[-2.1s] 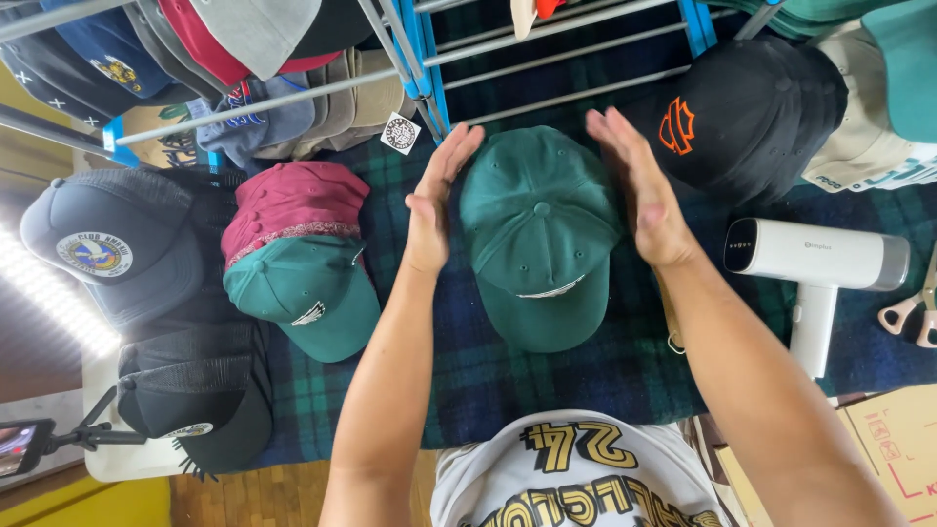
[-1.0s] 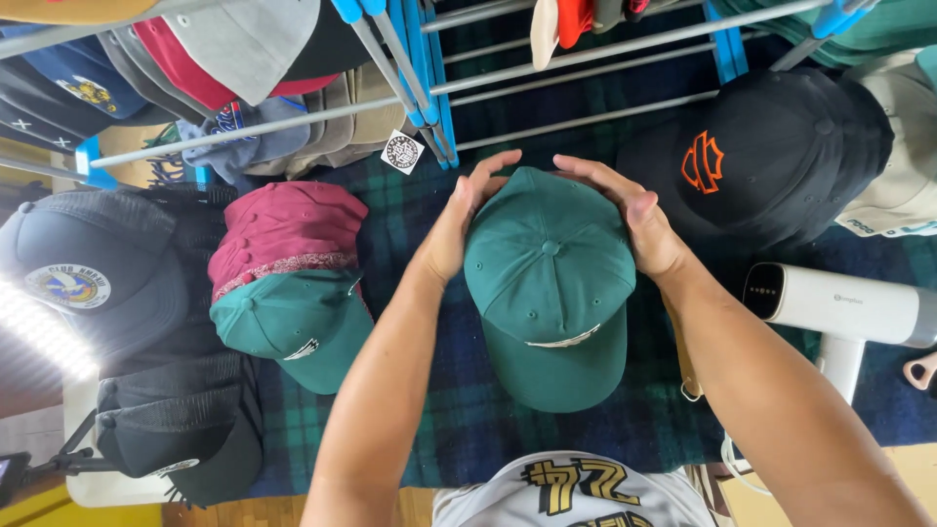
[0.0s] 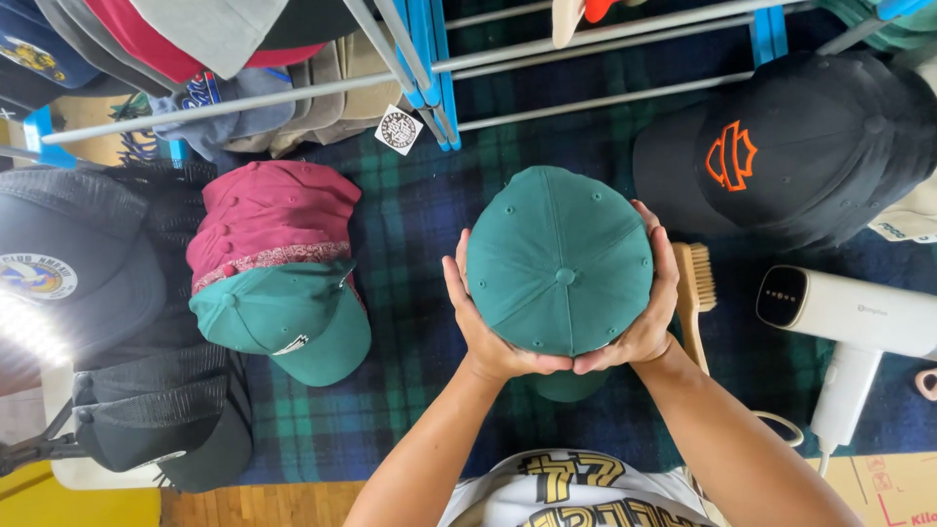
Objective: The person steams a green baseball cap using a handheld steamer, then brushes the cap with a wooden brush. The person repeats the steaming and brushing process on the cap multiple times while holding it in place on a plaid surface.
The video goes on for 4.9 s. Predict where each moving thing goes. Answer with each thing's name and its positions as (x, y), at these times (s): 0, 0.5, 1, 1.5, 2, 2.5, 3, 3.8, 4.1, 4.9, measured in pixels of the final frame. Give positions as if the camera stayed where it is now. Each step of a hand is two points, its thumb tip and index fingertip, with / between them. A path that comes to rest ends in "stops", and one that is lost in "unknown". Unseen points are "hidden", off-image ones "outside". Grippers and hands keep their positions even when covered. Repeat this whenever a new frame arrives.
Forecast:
green baseball cap: (561, 275) (563, 288) (559, 286) (558, 299) (562, 290) (559, 284) (561, 287) (551, 284) (549, 291) (543, 286)
white handheld steamer: (858, 325) (858, 325) (858, 325) (858, 325) (858, 325) (858, 325) (858, 325) (858, 325) (858, 325) (861, 359)
left hand: (578, 373)/(438, 256) (570, 371)/(437, 264) (458, 322)/(489, 193) (526, 194)/(561, 163) (493, 355)/(459, 222) (503, 343)/(462, 224) (488, 346)/(460, 231) (504, 362)/(479, 276) (485, 357)/(474, 282) (489, 343)/(477, 288)
right hand: (571, 383)/(664, 226) (568, 387)/(663, 227) (635, 377)/(641, 201) (588, 276)/(563, 176) (607, 369)/(647, 208) (600, 363)/(652, 210) (601, 362)/(656, 216) (597, 393)/(633, 321) (802, 385)/(848, 373) (837, 419)/(815, 387)

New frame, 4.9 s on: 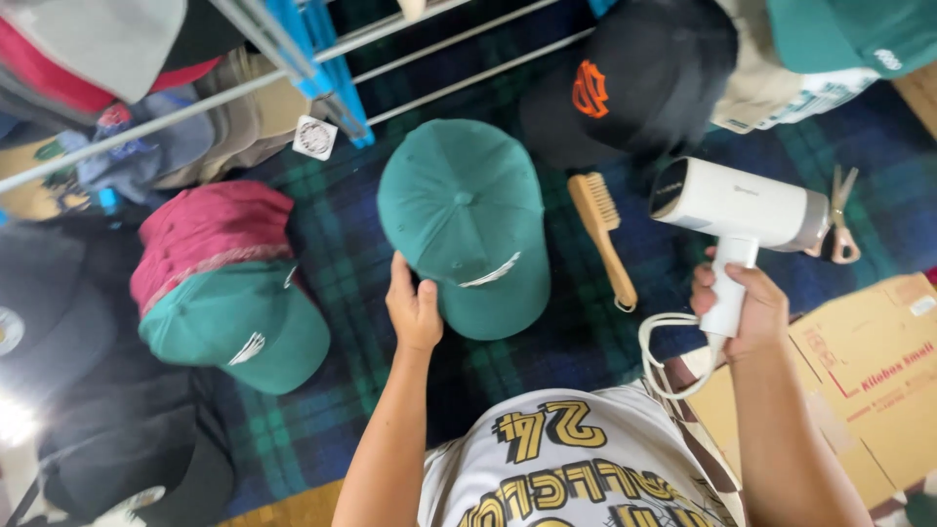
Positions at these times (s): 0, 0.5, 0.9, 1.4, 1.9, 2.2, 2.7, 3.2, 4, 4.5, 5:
white handheld steamer: (738, 218) (703, 230) (694, 240) (580, 247) (588, 238) (608, 283) (611, 280) (608, 287) (615, 285) (592, 171) (640, 152)
left hand: (425, 282)/(409, 243) (424, 276)/(408, 237) (425, 277)/(412, 246) (425, 277)/(400, 234) (425, 278)/(401, 234) (440, 279)/(402, 233) (456, 286)/(403, 233) (455, 284)/(404, 232) (447, 287)/(400, 235) stops
right hand: (731, 270)/(712, 254) (667, 306)/(670, 270) (653, 310)/(653, 289) (574, 316)/(586, 291) (577, 303)/(603, 303) (578, 328)/(579, 306) (581, 315)/(582, 302) (576, 319)/(575, 313) (558, 344)/(585, 303) (577, 241)/(583, 245) (636, 191)/(619, 205)

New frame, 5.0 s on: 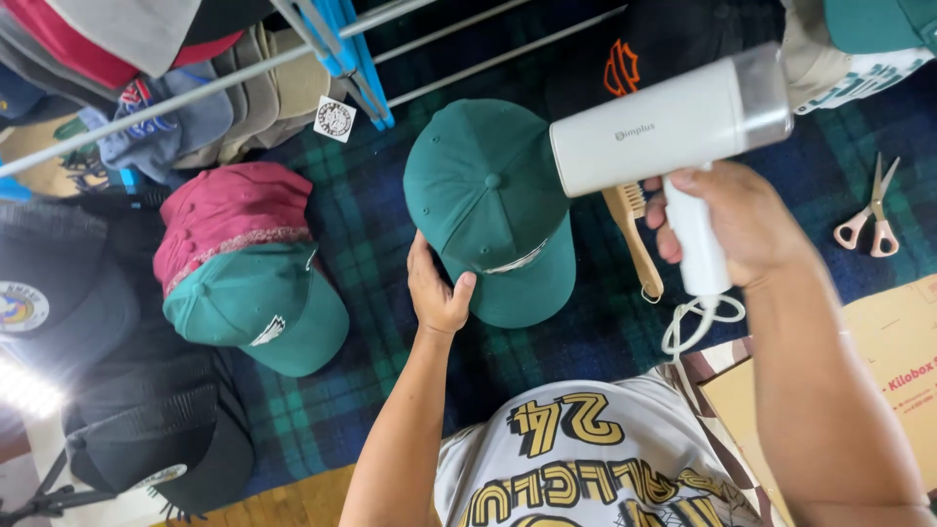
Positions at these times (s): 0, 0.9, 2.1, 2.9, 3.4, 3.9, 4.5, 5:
white handheld steamer: (676, 138) (668, 118) (576, 4) (587, 50) (468, 54) (405, 84) (350, 105) (506, 23)
right hand: (672, 178)/(652, 192) (673, 164)/(662, 177) (601, 18)/(597, 49) (609, 106)/(641, 127) (503, 108)/(537, 89) (446, 138)/(478, 117) (398, 140)/(465, 128) (532, 55)/(566, 53)

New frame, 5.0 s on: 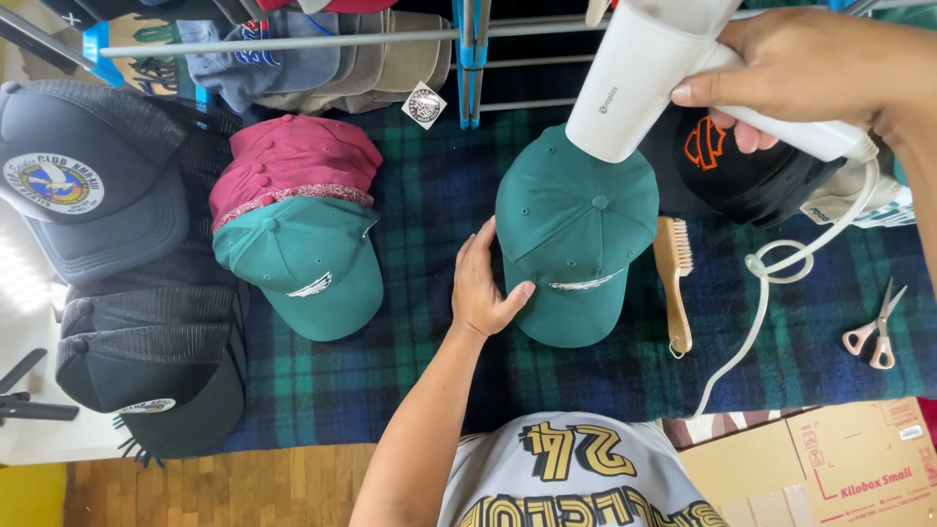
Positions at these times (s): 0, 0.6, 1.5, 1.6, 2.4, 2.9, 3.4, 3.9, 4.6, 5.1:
green baseball cap: (575, 234) (574, 237) (575, 257) (575, 254) (571, 274) (573, 200) (572, 224) (575, 223) (568, 224) (561, 223)
white handheld steamer: (662, 62) (672, 83) (527, 150) (549, 140) (566, 172) (596, 291) (516, 342) (516, 336) (533, 349) (617, 357)
left hand: (532, 281)/(496, 219) (532, 283)/(497, 220) (531, 282)/(495, 220) (532, 282)/(497, 218) (533, 282)/(497, 219) (505, 274)/(494, 220) (454, 244)/(497, 219) (463, 245)/(500, 218) (471, 250)/(499, 224) (529, 281)/(498, 219)
right hand: (680, 95)/(702, 103) (693, 127)/(733, 144) (582, 200)/(606, 166) (604, 191)/(627, 150) (621, 240)/(648, 200) (631, 337)/(663, 264) (552, 381)/(564, 355) (544, 385)/(561, 353) (567, 391)/(582, 369) (643, 375)/(645, 360)

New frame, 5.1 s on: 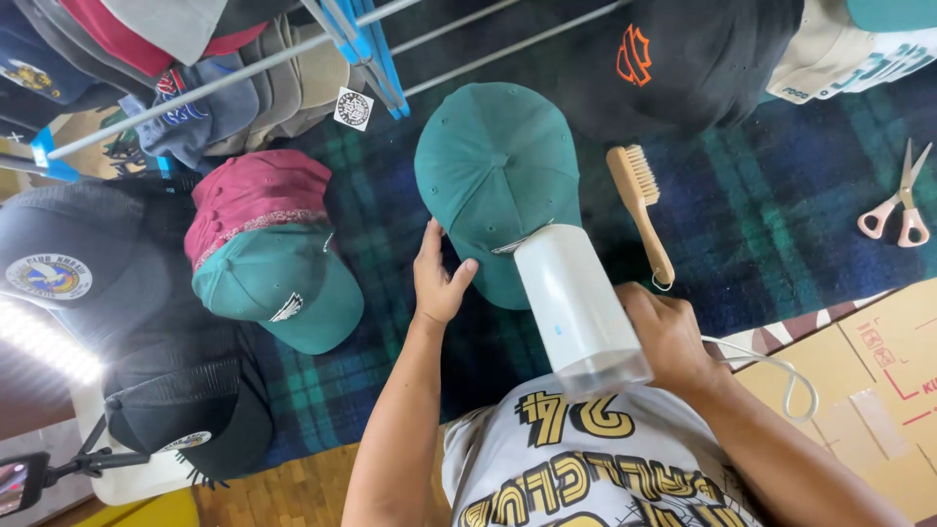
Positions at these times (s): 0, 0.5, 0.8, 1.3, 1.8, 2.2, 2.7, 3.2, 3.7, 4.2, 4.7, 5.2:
green baseball cap: (499, 190) (496, 194) (497, 194) (496, 195) (498, 196) (500, 195) (500, 195) (501, 197) (497, 200) (509, 206) (513, 206) (517, 216)
white handheld steamer: (580, 310) (646, 250) (665, 243) (649, 245) (666, 194) (678, 135) (674, 144) (756, 191) (638, 89) (469, 47) (426, 72) (356, 159)
right hand: (608, 323)/(609, 307) (635, 282)/(623, 295) (644, 276)/(632, 284) (619, 273)/(603, 300) (654, 232)/(641, 226) (675, 178)/(653, 179) (675, 182)/(661, 191) (763, 231)/(727, 248) (632, 156)/(672, 194) (492, 111)/(533, 94) (463, 125)/(507, 101) (425, 188)/(459, 149)

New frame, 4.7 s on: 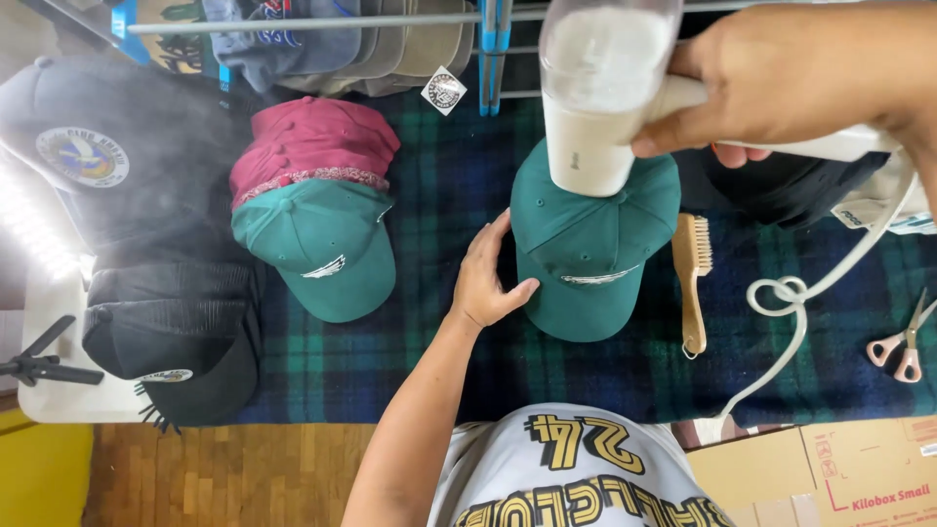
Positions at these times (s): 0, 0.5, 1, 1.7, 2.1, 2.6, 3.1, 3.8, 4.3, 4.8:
green baseball cap: (591, 237) (591, 248) (587, 260) (588, 236) (592, 231) (589, 227) (564, 230) (563, 233) (565, 227) (571, 222)
white handheld steamer: (609, 91) (511, 150) (532, 186) (508, 93) (649, 52) (760, 90) (735, 212) (741, 133) (724, 263) (664, 355)
left hand: (536, 278)/(511, 212) (534, 279)/(508, 214) (533, 277)/(512, 222) (537, 280)/(509, 210) (542, 282)/(514, 210) (547, 280)/(520, 214) (532, 287)/(505, 216) (532, 289)/(509, 223) (535, 286)/(503, 214) (509, 256)/(507, 218)
right hand: (629, 154)/(672, 145) (579, 202)/(616, 175) (605, 232)/(635, 203) (555, 151)/(612, 146) (670, 84)/(677, 67) (770, 116)/(766, 141) (728, 236)/(708, 248) (740, 164)/(724, 179) (709, 288)/(689, 291) (645, 383)/(658, 386)

